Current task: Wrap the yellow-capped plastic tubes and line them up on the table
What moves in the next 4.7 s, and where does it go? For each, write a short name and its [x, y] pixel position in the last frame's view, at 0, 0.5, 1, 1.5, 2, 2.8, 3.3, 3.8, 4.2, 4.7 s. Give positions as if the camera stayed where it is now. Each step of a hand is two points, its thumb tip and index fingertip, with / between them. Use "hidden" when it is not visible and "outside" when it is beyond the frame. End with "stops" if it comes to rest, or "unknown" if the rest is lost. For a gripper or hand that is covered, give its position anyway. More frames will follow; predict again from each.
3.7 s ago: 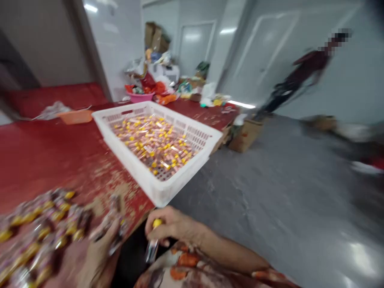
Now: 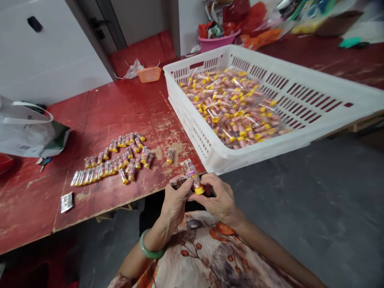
stack of printed wrapper sleeves: [179, 185] [174, 190] [175, 195] [175, 191] [174, 189] [156, 160] [143, 177] [148, 190] [167, 187] [161, 188]
yellow-capped plastic tube: [193, 177] [186, 181] [183, 182] [182, 179] [178, 176] [168, 156] [154, 158] [167, 157] stops
left hand: [192, 179]/[192, 178] [182, 181]/[187, 184] [182, 183]/[185, 186] [181, 178]/[183, 182] [179, 175]/[179, 179] [170, 158]/[161, 168] [139, 161]/[141, 167] [153, 182]/[155, 178] [173, 180]/[174, 179] [169, 183]/[166, 180]
right hand: [191, 195]/[201, 185] [193, 189]/[189, 182] [188, 188]/[184, 188] [190, 185]/[182, 182] [188, 183]/[181, 177] [243, 129]/[233, 132] unknown

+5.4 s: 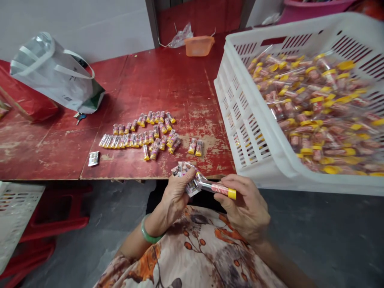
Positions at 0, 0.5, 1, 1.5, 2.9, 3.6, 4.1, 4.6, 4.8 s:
stack of printed wrapper sleeves: [187, 178] [188, 176] [190, 180] [194, 183] [207, 182] [204, 174] [170, 139] [191, 170] [195, 173]
yellow-capped plastic tube: [218, 189] [213, 184] [201, 179] [203, 176] [220, 184] [216, 176] [184, 150] stops
left hand: [195, 167]/[190, 172] [197, 167]/[192, 167] [200, 173]/[195, 170] [206, 177]/[201, 174] [224, 179]/[221, 175] [220, 174]/[215, 169] [176, 136]/[174, 137] [203, 167]/[201, 168] [208, 171]/[204, 172]
right hand: [217, 193]/[222, 184] [210, 193]/[220, 185] [211, 191]/[211, 181] [212, 192]/[210, 187] [220, 196]/[223, 166] [223, 190]/[221, 177] [310, 122]/[308, 126] unknown

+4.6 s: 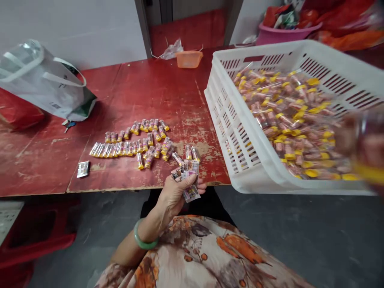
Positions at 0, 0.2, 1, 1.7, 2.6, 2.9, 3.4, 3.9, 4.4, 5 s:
stack of printed wrapper sleeves: [187, 179] [192, 182] [194, 184] [191, 184] [204, 184] [210, 189] [215, 187] [220, 186] [224, 184] [233, 209]
yellow-capped plastic tube: hidden [241, 199] [233, 199] [218, 205] [237, 209] [245, 212] [263, 195] [281, 227] [271, 213] [270, 215]
left hand: [199, 176]/[197, 177] [204, 180]/[199, 180] [203, 183]/[200, 180] [200, 181]/[195, 180] [212, 180]/[209, 178] [220, 184]/[216, 182] unknown

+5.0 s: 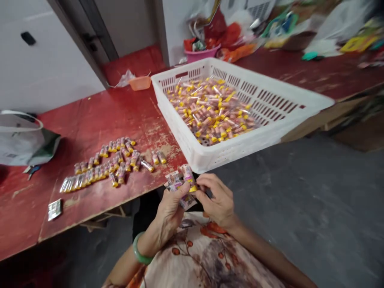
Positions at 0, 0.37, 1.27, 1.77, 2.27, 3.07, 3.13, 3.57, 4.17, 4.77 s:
stack of printed wrapper sleeves: [179, 187] [172, 187] [153, 181] [126, 166] [140, 175] [158, 178] [159, 178] [149, 183] [148, 177] [148, 178]
yellow-capped plastic tube: [189, 178] [181, 177] [161, 171] [148, 158] stops
yellow-capped plastic tube: hidden hidden hidden hidden [201, 163] [175, 167] [175, 168] [174, 167] [178, 180] [172, 185]
left hand: [187, 183]/[184, 177] [181, 183]/[179, 179] [158, 171]/[158, 172] [128, 155]/[130, 160] [147, 172]/[149, 169] [165, 177]/[164, 174] [166, 178]/[166, 174] [156, 179]/[158, 175] [155, 172]/[153, 180] [155, 172]/[156, 181]
right hand: [199, 187]/[195, 185] [190, 184]/[185, 184] [182, 181]/[174, 176] [199, 110]/[197, 113] [190, 150]/[190, 150] [167, 171]/[172, 165] [164, 171]/[170, 164] [165, 165]/[171, 160] [173, 174]/[169, 171] [175, 189]/[168, 183]

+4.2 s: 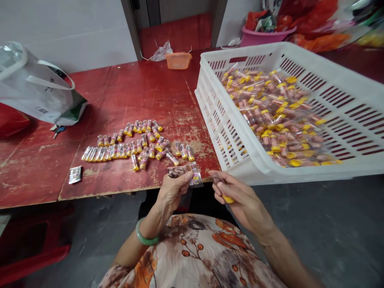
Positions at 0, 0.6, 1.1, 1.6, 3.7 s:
stack of printed wrapper sleeves: [182, 174] [182, 175] [182, 176] [183, 177] [221, 191]
yellow-capped plastic tube: [223, 190] [216, 195] [219, 195] [207, 186] [240, 186]
left hand: [193, 172]/[185, 178] [195, 172]/[189, 181] [194, 171]/[191, 179] [195, 172]/[191, 181] [251, 199]/[231, 201]
right hand: [219, 182]/[210, 174] [216, 199]/[214, 192] [220, 201]/[218, 191] [214, 197]/[213, 191] [244, 210]/[239, 204]

